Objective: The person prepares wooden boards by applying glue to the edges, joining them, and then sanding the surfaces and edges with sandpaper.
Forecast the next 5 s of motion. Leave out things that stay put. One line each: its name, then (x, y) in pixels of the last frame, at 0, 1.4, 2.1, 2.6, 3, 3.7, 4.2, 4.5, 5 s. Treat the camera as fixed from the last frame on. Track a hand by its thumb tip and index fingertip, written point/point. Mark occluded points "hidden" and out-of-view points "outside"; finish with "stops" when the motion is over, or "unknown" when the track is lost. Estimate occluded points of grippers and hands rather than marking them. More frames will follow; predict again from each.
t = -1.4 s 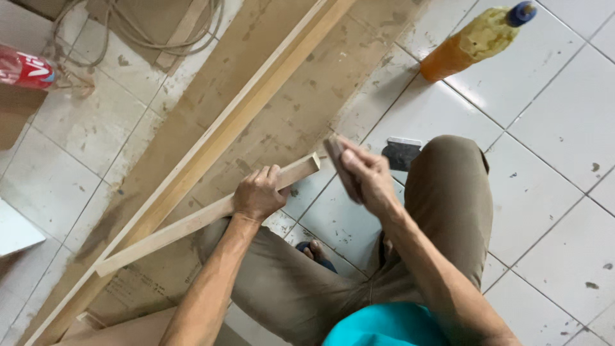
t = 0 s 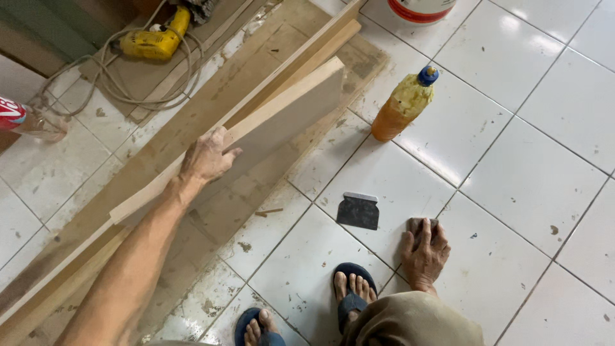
dark red sandpaper block: (421, 231) (188, 166) (311, 69) (126, 219) (237, 110) (326, 44) (313, 64) (338, 46) (310, 63)
left hand: (238, 153)/(221, 146) (174, 222)/(161, 210) (171, 223)/(163, 215) (166, 222)/(161, 210) (174, 225)/(166, 217) (178, 221)/(170, 227) (176, 223)/(165, 222) (176, 224)/(166, 214) (179, 223)/(171, 226)
right hand: (409, 234)/(426, 219) (188, 187)/(179, 173) (312, 76)/(300, 60) (140, 232)/(121, 229) (233, 123)/(220, 114) (312, 53)/(311, 48) (305, 79)/(301, 66) (322, 48)/(322, 47) (303, 69)/(299, 64)

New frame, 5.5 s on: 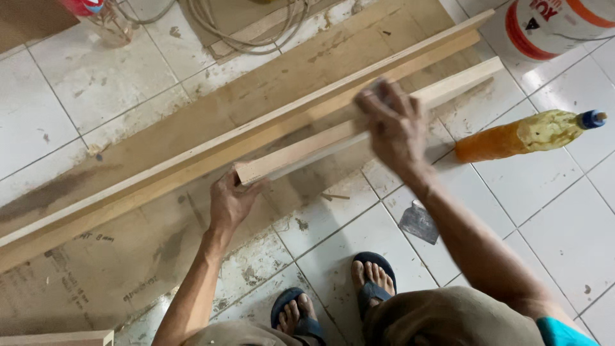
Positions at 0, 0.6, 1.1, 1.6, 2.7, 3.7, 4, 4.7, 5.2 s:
thick plywood board: (365, 128) (382, 119) (372, 127) (374, 127) (372, 125) (372, 134) (360, 132) (408, 103) (388, 116)
dark red sandpaper block: (378, 99) (342, 116) (312, 136) (325, 127) (306, 145) (349, 123) (386, 105) (333, 135) (323, 183)
left hand: (266, 184)/(252, 176) (266, 181)/(253, 169) (265, 183)/(252, 171) (264, 185)/(251, 171) (260, 186)/(250, 178) (272, 186)/(257, 174) (269, 186)/(257, 189) (300, 161)/(282, 154) (286, 187)/(262, 159)
right hand: (369, 112)/(357, 100) (327, 131)/(314, 117) (299, 156)/(290, 139) (313, 146)/(308, 125) (304, 165)/(288, 152) (343, 128)/(344, 127) (377, 112)/(372, 95) (328, 155)/(323, 129) (327, 204)/(314, 187)

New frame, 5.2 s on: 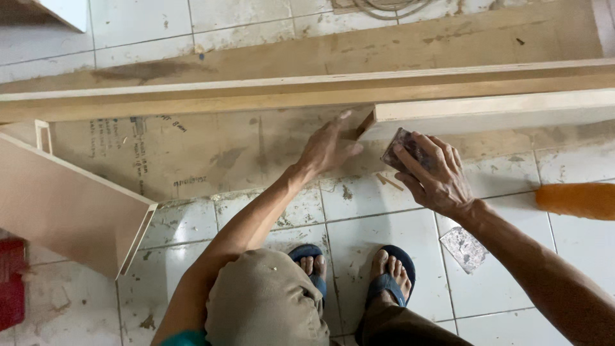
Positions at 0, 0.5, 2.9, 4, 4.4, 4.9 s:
thick plywood board: (504, 112) (506, 114) (365, 116) (396, 108) stops
hollow plywood board: (67, 204) (67, 204) (106, 189) (391, 220) (367, 178) (360, 160)
dark red sandpaper block: (406, 152) (408, 184) (436, 192) stops
left hand: (362, 144)/(350, 111) (378, 108)/(379, 103) (84, 225)/(126, 198) (270, 205)/(288, 171) (277, 195)/(282, 162) (275, 169)/(277, 145)
right hand: (397, 175)/(394, 152) (406, 204)/(400, 181) (429, 117)/(443, 74) (370, 194)/(363, 182) (396, 170)/(413, 145) (416, 171)/(427, 150)

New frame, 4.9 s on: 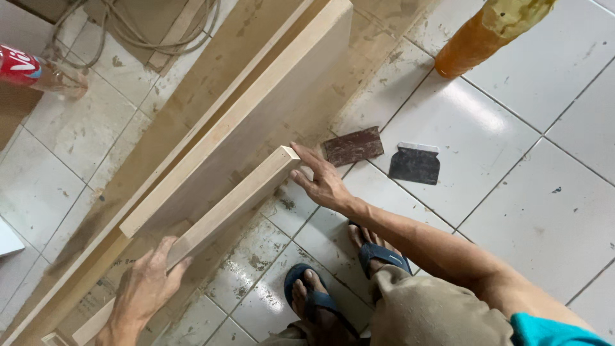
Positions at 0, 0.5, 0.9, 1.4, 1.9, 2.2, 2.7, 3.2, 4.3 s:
hollow plywood board: (187, 245) (197, 231) (199, 231) (192, 238) (198, 238) (193, 243) (187, 247) (184, 251) (185, 257)
dark red sandpaper block: (353, 147) (353, 147) (353, 147) (353, 147) (352, 136) (311, 157) (313, 163) (309, 155) (298, 136)
left hand: (189, 262)/(178, 242) (220, 240)/(195, 228) (218, 239)/(197, 230) (219, 235)/(198, 229) (241, 231)/(223, 215) (243, 226)/(222, 213) (238, 227)/(221, 216) (239, 224)/(220, 218) (201, 265)/(184, 257)
right hand: (292, 171)/(292, 144) (292, 170)/(295, 149) (290, 175)/(294, 146) (312, 172)/(302, 152) (351, 154)/(354, 122) (310, 168)/(307, 141) (300, 172)/(308, 152) (305, 167)/(301, 144) (298, 168)/(271, 140)

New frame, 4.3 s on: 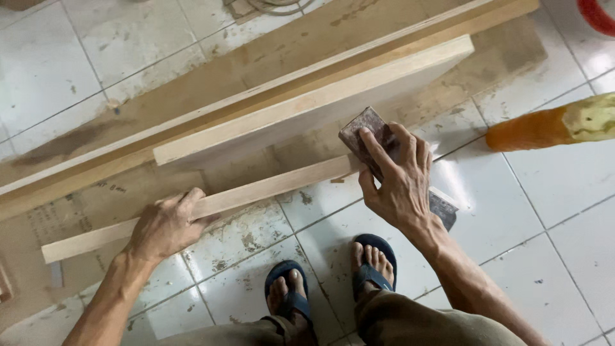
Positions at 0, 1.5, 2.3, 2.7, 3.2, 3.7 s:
hollow plywood board: (202, 207) (290, 167) (324, 147) (319, 146) (343, 141) (357, 135)
dark red sandpaper block: (370, 139) (389, 115) (273, 161) (204, 191) (369, 121) (370, 117)
left hand: (215, 221)/(201, 207) (244, 204)/(211, 193) (215, 198)/(200, 187) (225, 199)/(200, 186) (244, 194)/(223, 183) (256, 186)/(237, 175)
right hand: (367, 169)/(361, 133) (379, 135)/(385, 112) (292, 179)/(275, 155) (215, 209)/(200, 196) (374, 142)/(368, 118) (368, 139)/(365, 111)

